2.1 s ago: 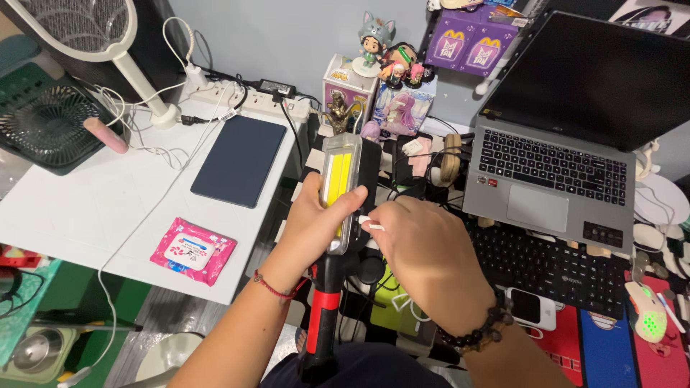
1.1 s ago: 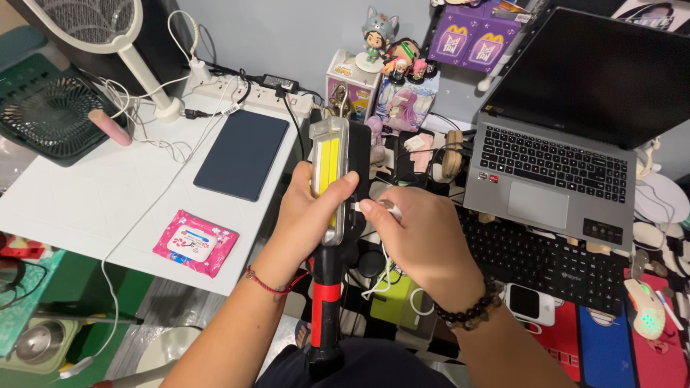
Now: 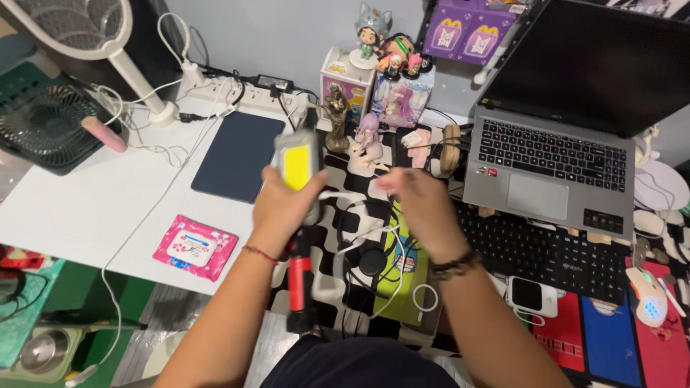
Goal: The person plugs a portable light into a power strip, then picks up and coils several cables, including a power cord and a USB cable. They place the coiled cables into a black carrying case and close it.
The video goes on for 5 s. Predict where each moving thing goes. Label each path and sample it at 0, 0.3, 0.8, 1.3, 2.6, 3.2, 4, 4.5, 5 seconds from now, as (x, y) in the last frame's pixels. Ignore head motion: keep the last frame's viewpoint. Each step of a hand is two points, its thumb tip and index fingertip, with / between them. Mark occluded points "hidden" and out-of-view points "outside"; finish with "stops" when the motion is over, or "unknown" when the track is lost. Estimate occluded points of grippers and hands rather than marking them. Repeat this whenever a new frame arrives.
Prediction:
red and black LED work light: (299, 232) (288, 232) (318, 230) (321, 277) (321, 277) (321, 277) (321, 277) (275, 244) (266, 248)
white USB cable: (395, 269) (404, 280) (419, 304) (434, 286) (434, 267) (419, 282) (391, 271) (382, 230) (331, 194)
white USB wall charger: (412, 139) (412, 139) (412, 139) (412, 139) (388, 174) (385, 194) (387, 126) outside outside
left hand: (324, 176)/(280, 180) (306, 235)/(267, 230) (324, 245)/(281, 235) (387, 171)/(389, 163) (393, 199)/(405, 158) (389, 214)/(409, 175) (316, 223)/(309, 197) (276, 289)/(252, 269) (272, 292)/(253, 284)
right hand: (398, 164)/(378, 177) (608, 175)/(575, 195) (587, 230)/(566, 236) (513, 224)/(485, 221) (433, 187)/(432, 183) (411, 195)/(405, 201) (408, 145)/(388, 121) (358, 7)/outside outside

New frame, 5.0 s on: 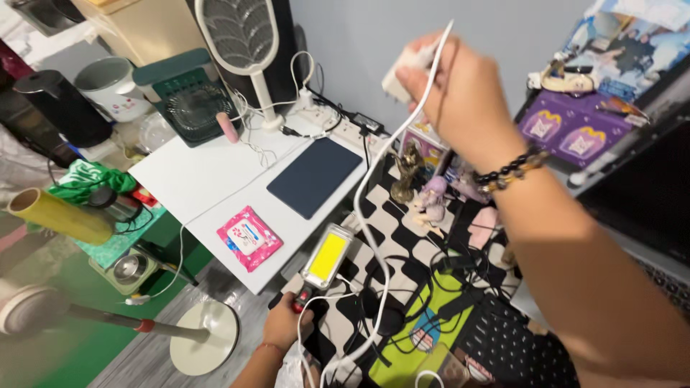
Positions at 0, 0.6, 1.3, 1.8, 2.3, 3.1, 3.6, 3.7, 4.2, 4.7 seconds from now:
red and black LED work light: (318, 275) (240, 212) hidden hidden (260, 224) (241, 189) (250, 189) (253, 191) (244, 193) (247, 198)
white USB cable: (382, 269) (362, 202) (339, 182) (338, 184) (339, 183) (321, 191) (327, 212) (328, 217) (322, 219) (328, 215)
white USB wall charger: (403, 73) (335, 93) (322, 108) (320, 108) (318, 107) stops
left hand: (309, 315)/(296, 300) (254, 247)/(242, 249) unknown
right hand: (402, 70)/(410, 55) (336, 89)/(339, 82) (318, 106)/(321, 100) (315, 108)/(320, 102) (314, 108)/(320, 100) (315, 164)/(313, 155) (335, 230)/(331, 219) (338, 233)/(334, 223) (324, 228)/(319, 222) (315, 231)/(309, 227)

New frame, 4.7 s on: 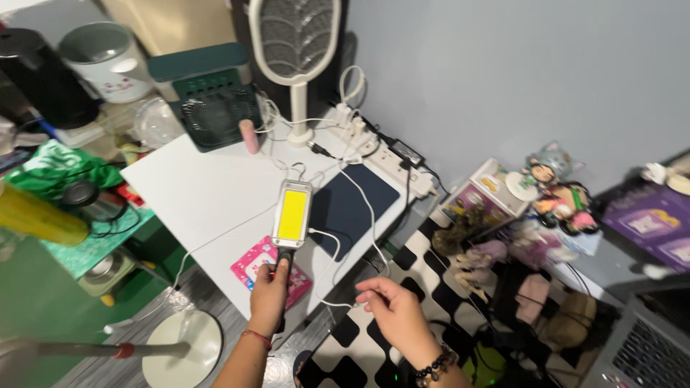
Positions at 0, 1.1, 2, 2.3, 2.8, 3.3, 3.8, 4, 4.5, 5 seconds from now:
red and black LED work light: (289, 239) (336, 255) (275, 243) (275, 264) (258, 235) (211, 193) (206, 182) (200, 181) (218, 178) (241, 197)
white USB cable: (384, 275) (403, 277) (438, 268) (391, 264) (343, 258) (341, 207) (333, 204) (341, 206) (330, 226) (330, 226)
left hand: (286, 262)/(286, 275) (317, 269)/(321, 279) (257, 257)/(273, 263) (259, 274)/(272, 282) (255, 245)/(268, 249) (219, 197)/(233, 208) (216, 186)/(226, 201) (214, 188)/(225, 198) (238, 192)/(234, 193) (366, 303)/(368, 299)
right hand: (369, 294)/(361, 288) (419, 347)/(411, 339) (452, 282)/(455, 281) (395, 288)/(397, 285) (348, 265)/(343, 256) (299, 214)/(298, 205) (295, 205)/(300, 187) (301, 210)/(304, 191) (345, 247)/(336, 238) outside/(500, 374)

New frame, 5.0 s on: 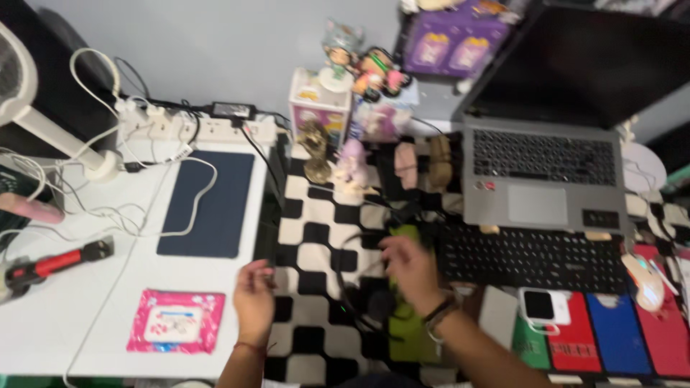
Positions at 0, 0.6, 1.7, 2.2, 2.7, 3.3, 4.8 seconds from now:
black wired headset: (364, 286) (362, 289) (305, 332) (305, 284) (302, 294) (309, 291) (309, 291)
black power adapter: hidden (412, 220) (412, 220) (412, 220) (398, 221) (393, 217) (320, 191)
left hand: (259, 271)/(261, 266) (321, 286)/(306, 287) (243, 308)/(252, 289) (286, 292)/(296, 291) (289, 302)/(261, 297) (321, 266)/(323, 256) (326, 190)/(327, 179)
right hand: (391, 254)/(383, 244) (479, 323)/(466, 320) (374, 283)/(368, 275) (400, 309)/(392, 304) (406, 221)/(394, 210) (396, 223)/(393, 209) (415, 142)/(431, 128)

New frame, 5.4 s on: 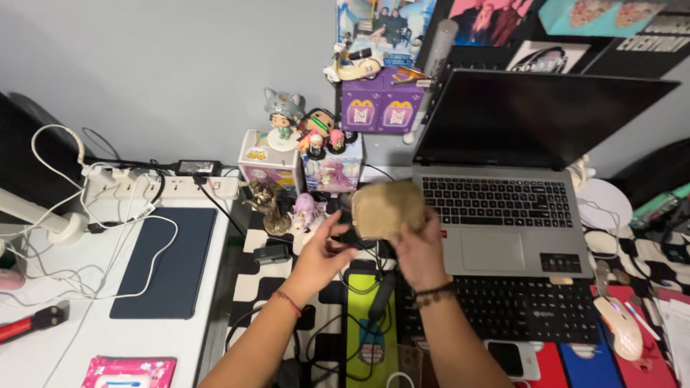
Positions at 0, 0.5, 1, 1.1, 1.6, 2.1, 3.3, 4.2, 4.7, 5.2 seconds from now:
tan zippered pouch: (387, 209) (331, 269) (283, 261) (285, 263) (283, 252) (280, 253) (269, 255) stops
left hand: (350, 253)/(341, 220) (319, 279)/(309, 258) (261, 272)/(252, 251) (266, 274)/(253, 255) (267, 263)/(255, 243) (275, 265)/(279, 247) (343, 241)/(343, 222) (327, 249)/(326, 232) (336, 256)/(332, 235) (345, 257)/(347, 238)
right hand: (402, 225)/(416, 206) (346, 279)/(352, 258) (303, 269)/(310, 250) (304, 271)/(309, 253) (300, 260)/(306, 242) (360, 220)/(364, 211) (362, 217)/(366, 211) (361, 222)/(365, 217) (355, 208)/(360, 213) (368, 235)/(364, 230)

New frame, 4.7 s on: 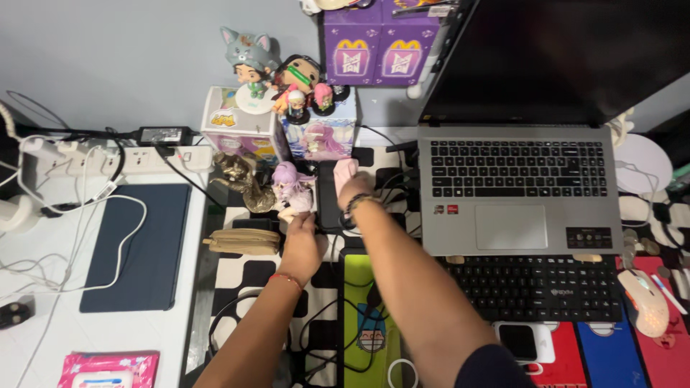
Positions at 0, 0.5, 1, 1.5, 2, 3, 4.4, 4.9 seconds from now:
thin black cable: (332, 239) (336, 231) (373, 240) (340, 268) (309, 328) (161, 334) (331, 255) hidden
small pink pouch: (345, 176) (341, 190) stops
left hand: (318, 238)/(313, 215) (329, 241)/(329, 219) (354, 245)/(360, 233) (313, 260)/(321, 258) (236, 306)/(236, 302) outside (265, 237)/(262, 226) unknown
right hand: (339, 182)/(345, 186) (353, 216)/(348, 211) (394, 277)/(395, 253) (383, 263)/(379, 244) (370, 318)/(359, 312) (334, 317)/(317, 307) (527, 363)/(525, 350) outside

